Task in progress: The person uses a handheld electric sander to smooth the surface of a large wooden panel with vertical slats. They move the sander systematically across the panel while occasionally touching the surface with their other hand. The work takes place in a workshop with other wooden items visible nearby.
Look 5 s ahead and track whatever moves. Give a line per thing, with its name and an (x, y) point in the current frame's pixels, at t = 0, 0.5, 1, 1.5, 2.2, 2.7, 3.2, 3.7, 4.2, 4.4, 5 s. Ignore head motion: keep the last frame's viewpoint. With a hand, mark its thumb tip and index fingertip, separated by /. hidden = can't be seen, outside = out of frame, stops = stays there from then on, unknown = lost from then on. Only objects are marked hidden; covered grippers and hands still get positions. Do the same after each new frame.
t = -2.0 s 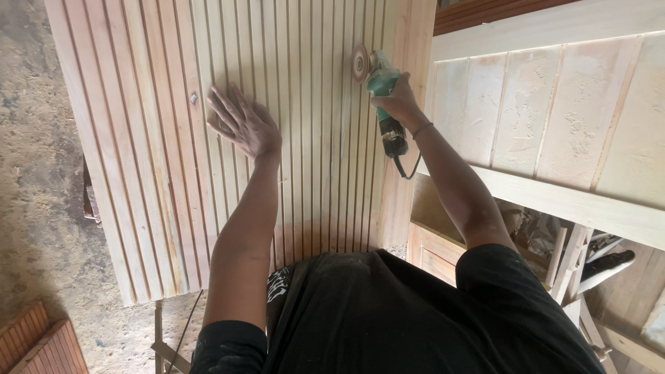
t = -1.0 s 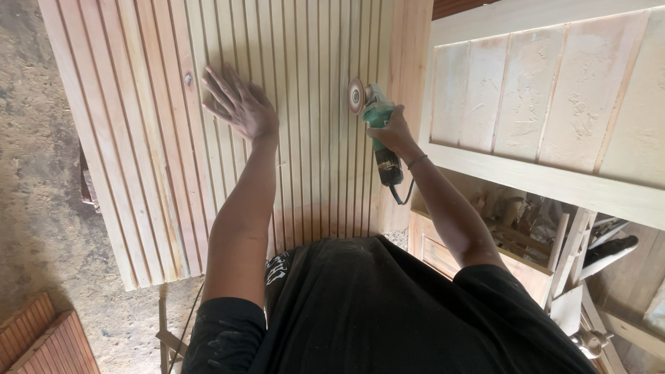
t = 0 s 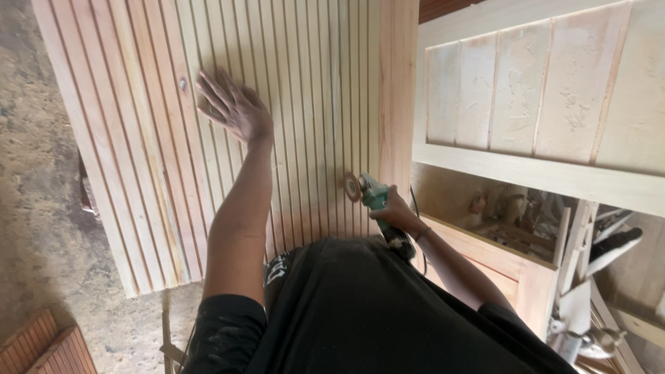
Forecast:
green and black corded disc sander: (380, 208) (359, 83) outside outside outside outside (351, 25) (353, 114) (354, 169) (353, 189) (356, 229)
left hand: (242, 90)/(218, 69) (242, 91)/(218, 71) (245, 86)/(220, 65) (243, 81)/(219, 59) (245, 81)/(218, 59) (244, 83)/(218, 61) (243, 84)/(219, 63) (241, 87)/(218, 66) (245, 98)/(226, 74) (265, 126)/(249, 100) (271, 229)/(263, 208)
right hand: (371, 218)/(386, 196) (349, 83)/(370, 62) outside outside outside outside (340, 26)/outside (343, 113)/(374, 90) (344, 170)/(370, 147) (344, 188)/(369, 166) (346, 232)/(371, 207)

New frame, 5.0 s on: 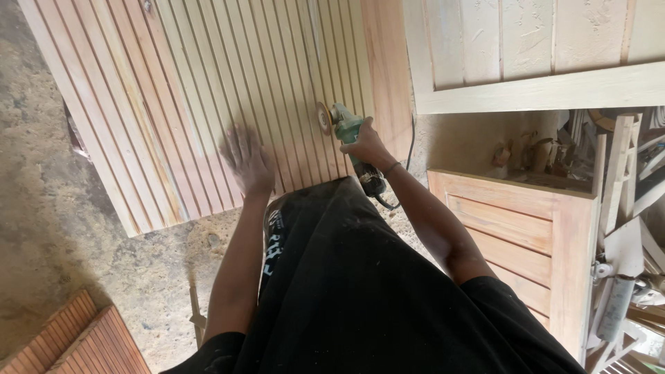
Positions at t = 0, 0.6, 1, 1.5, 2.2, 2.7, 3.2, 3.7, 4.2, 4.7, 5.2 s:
green and black corded disc sander: (353, 143) (361, 187) (371, 192) (353, 89) (354, 103) (361, 147) (370, 193) (387, 201) (380, 190) (383, 186) (402, 164)
right hand: (342, 146)/(367, 119) (352, 192)/(371, 166) (360, 196)/(375, 170) (341, 90)/(363, 68) (342, 105)/(367, 79) (348, 152)/(372, 129) (361, 196)/(379, 170) (376, 203)/(393, 181) (369, 198)/(382, 173) (372, 191)/(384, 164) (393, 172)/(408, 149)

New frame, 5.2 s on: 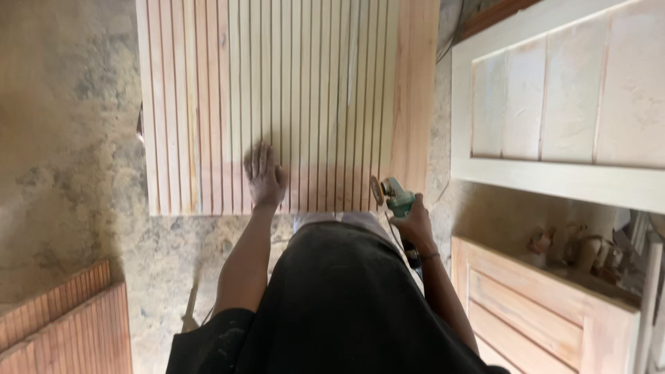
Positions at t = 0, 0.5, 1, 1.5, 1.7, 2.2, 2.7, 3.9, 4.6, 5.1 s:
green and black corded disc sander: (401, 213) (422, 169) (382, 160) (412, 166) (421, 167) (472, 153) (538, 171) outside outside outside
left hand: (279, 168)/(270, 146) (280, 163)/(268, 142) (279, 160)/(265, 138) (281, 165)/(269, 144) (281, 164)/(269, 144) (290, 161)/(275, 144) (440, 172)/(416, 155) (430, 118)/(398, 126) outside outside
right hand: (391, 218)/(410, 200) (416, 176)/(429, 153) (372, 170)/(386, 148) (406, 179)/(419, 153) (416, 181)/(428, 155) (460, 150)/(474, 132) (539, 170)/(530, 170) outside outside outside

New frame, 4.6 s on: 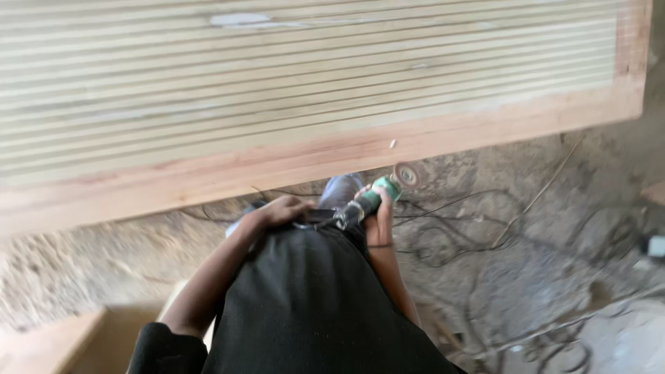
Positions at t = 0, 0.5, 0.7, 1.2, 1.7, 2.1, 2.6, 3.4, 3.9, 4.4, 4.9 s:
green and black corded disc sander: (374, 198) (489, 73) (468, 32) outside outside outside (68, 4) outside outside outside outside
left hand: (310, 207)/(301, 223) (285, 209)/(283, 229) (263, 232)/(271, 256) (219, 132)/(212, 126) (202, 117)/(178, 100) (213, 124)/(183, 102) (213, 126)/(185, 104) (211, 125)/(184, 103) (204, 109)/(186, 97) (261, 93)/(247, 79) (308, 76)/(294, 61)
right hand: (374, 210)/(376, 198) (476, 67)/(479, 64) (454, 36)/(457, 23) outside outside outside (84, 14)/outside (154, 0)/outside outside outside outside

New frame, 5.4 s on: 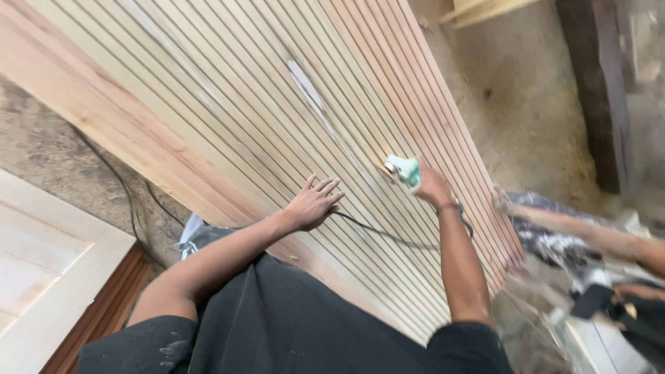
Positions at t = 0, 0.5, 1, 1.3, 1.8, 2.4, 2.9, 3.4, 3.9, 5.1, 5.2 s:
green and black corded disc sander: (409, 176) (326, 80) outside outside outside (284, 33) (317, 77) (341, 96) (337, 97) (324, 81) (326, 82)
left hand: (338, 209)/(342, 192) (184, 111)/(174, 85) (162, 102)/(160, 74) (162, 102)/(160, 73) (164, 104)/(161, 76) (176, 109)/(168, 83) (269, 180)/(272, 158) (289, 183)/(294, 159) (268, 182)/(277, 155) stops
right hand: (412, 191)/(418, 161) (315, 91)/(332, 60) outside outside outside (285, 48)/(293, 0) (316, 93)/(324, 52) (339, 112)/(349, 75) (340, 111)/(347, 76) (330, 92)/(332, 58) (332, 97)/(336, 61)

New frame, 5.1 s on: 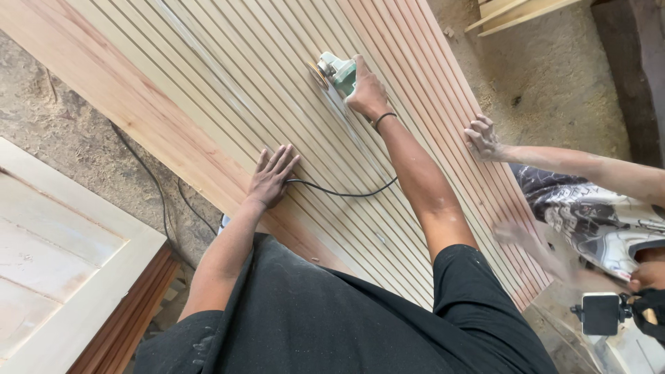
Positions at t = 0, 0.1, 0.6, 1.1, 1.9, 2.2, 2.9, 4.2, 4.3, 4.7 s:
green and black corded disc sander: (346, 83) (348, 85) (371, 114) (399, 154) (401, 173) (342, 106) outside (369, 130) (379, 144) (415, 187)
left hand: (287, 183)/(298, 156) (288, 182)/(298, 155) (292, 179)/(298, 156) (327, 200)/(337, 178) (291, 174)/(295, 151) (251, 144)/(257, 121) (239, 143)/(250, 117) (304, 172)/(309, 148) (317, 184)/(326, 163) (348, 227)/(359, 202)
right hand: (352, 94)/(354, 61) (353, 99)/(357, 63) (375, 125)/(377, 93) (404, 166)/(407, 134) (392, 182)/(410, 155) (335, 118)/(351, 85) (272, 8)/outside (376, 142)/(378, 110) (384, 155)/(387, 124) (420, 200)/(423, 168)

